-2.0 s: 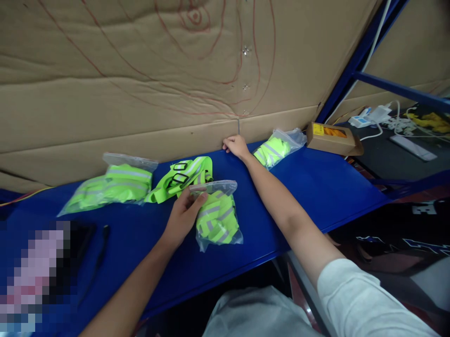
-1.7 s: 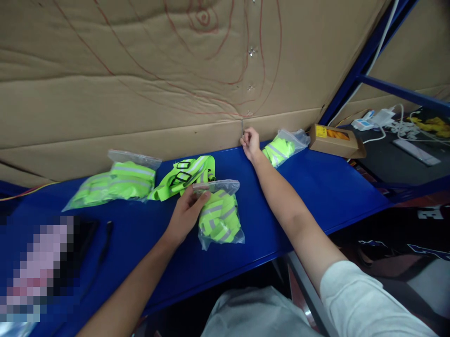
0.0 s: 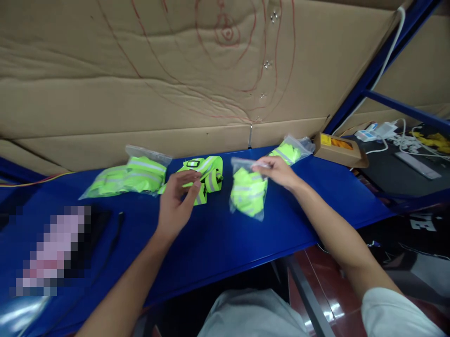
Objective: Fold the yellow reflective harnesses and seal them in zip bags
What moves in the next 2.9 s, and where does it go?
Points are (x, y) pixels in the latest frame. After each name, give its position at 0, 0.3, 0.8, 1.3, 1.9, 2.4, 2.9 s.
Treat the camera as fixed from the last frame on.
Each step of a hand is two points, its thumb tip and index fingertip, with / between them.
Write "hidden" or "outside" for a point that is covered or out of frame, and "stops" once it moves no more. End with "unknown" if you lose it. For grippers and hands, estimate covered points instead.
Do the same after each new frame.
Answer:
yellow reflective harness packed in zip bag: (248, 191) (289, 131) (296, 139) stops
yellow reflective harness with black buckle: (201, 175) (198, 177) (212, 191) (213, 188) (188, 189) (195, 185) (199, 213)
left hand: (204, 184)/(199, 175) (213, 198)/(205, 176) (223, 207)/(226, 188) (197, 198)/(206, 185) (172, 176)/(170, 171) (192, 187)/(191, 172) (215, 199)/(215, 186)
right hand: (253, 168)/(253, 168) (305, 136)/(308, 131) (220, 194)/(215, 183) (228, 187)/(222, 178) (229, 205)/(221, 187) (244, 161)/(240, 155) (228, 179)/(223, 176)

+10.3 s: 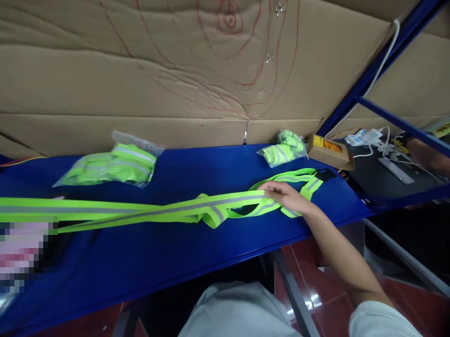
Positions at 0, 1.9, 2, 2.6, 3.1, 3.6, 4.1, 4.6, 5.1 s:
yellow reflective harness with black buckle: (210, 208) (215, 211) (220, 206) (223, 201) (225, 198) (229, 198) (230, 200) (224, 206) (212, 232)
right hand: (263, 194)/(259, 197) (313, 166)/(316, 162) (277, 172)/(275, 166) (240, 187)/(231, 173) (239, 185)/(232, 173) (238, 185)/(231, 170) (237, 191)/(222, 175) (243, 211)/(222, 169) (261, 189)/(228, 180)

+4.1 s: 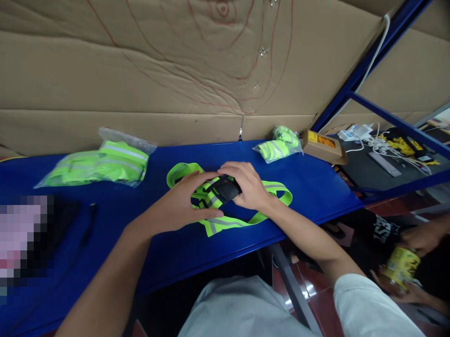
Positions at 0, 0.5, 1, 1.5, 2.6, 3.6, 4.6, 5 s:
yellow reflective harness with black buckle: (225, 197) (220, 203) (210, 226) (201, 221) (203, 232) (220, 229) (225, 225) (217, 235)
right hand: (232, 188)/(217, 172) (239, 207)/(216, 165) (258, 180)/(224, 175) (239, 137)/(224, 135) (195, 163)/(190, 146) (222, 183)/(217, 173) (226, 179)/(229, 180) (226, 197)/(222, 189)

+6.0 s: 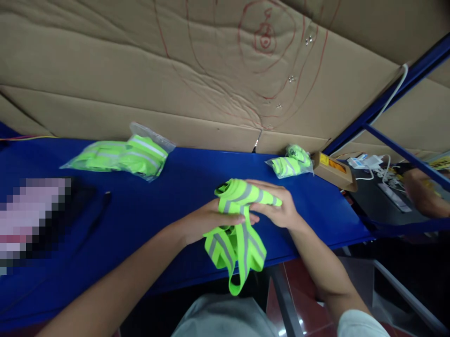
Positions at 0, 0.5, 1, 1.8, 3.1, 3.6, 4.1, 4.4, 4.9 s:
yellow reflective harness with black buckle: (239, 223) (231, 209) (229, 205) (236, 219) (202, 173) (222, 188) (233, 199) (235, 194) (230, 191)
left hand: (249, 217)/(253, 211) (235, 189)/(238, 190) (229, 185)/(236, 186) (247, 205)/(245, 195) (182, 155)/(200, 149) (215, 171)/(224, 167) (231, 200)/(237, 172) (225, 200)/(248, 184) (233, 188)/(217, 161)
right hand: (247, 208)/(240, 186) (243, 205)/(239, 172) (238, 148)/(247, 160) (240, 194)/(230, 188) (228, 208)/(228, 198) (260, 183)/(250, 164) unknown

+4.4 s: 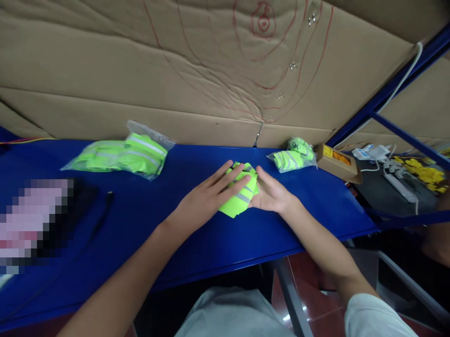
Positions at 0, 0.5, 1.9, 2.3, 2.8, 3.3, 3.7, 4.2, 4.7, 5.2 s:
yellow reflective harness with black buckle: (238, 189) (233, 186) (224, 187) (225, 188) (161, 153) (206, 173) (215, 183) (208, 177) (208, 171) (208, 169)
clear plastic zip bag: hidden hidden (304, 157) (313, 163) (228, 162) (240, 151) (237, 142) (214, 139) (218, 142) (214, 151)
left hand: (228, 195)/(251, 179) (235, 183)/(218, 156) (236, 186)/(228, 177) (235, 187)/(229, 176) (172, 150)/(164, 142) (210, 170)/(210, 161) (223, 183)/(217, 167) (217, 171)/(214, 161) (214, 168)/(208, 158) (214, 169)/(197, 167)
right hand: (250, 169)/(234, 182) (241, 176)/(235, 170) (303, 159)/(302, 154) (325, 153)/(326, 157) (244, 165)/(232, 158) (231, 166)/(229, 168) (237, 162)/(232, 161) (232, 169)/(226, 161) (231, 172)/(230, 174) (228, 179)/(229, 183)

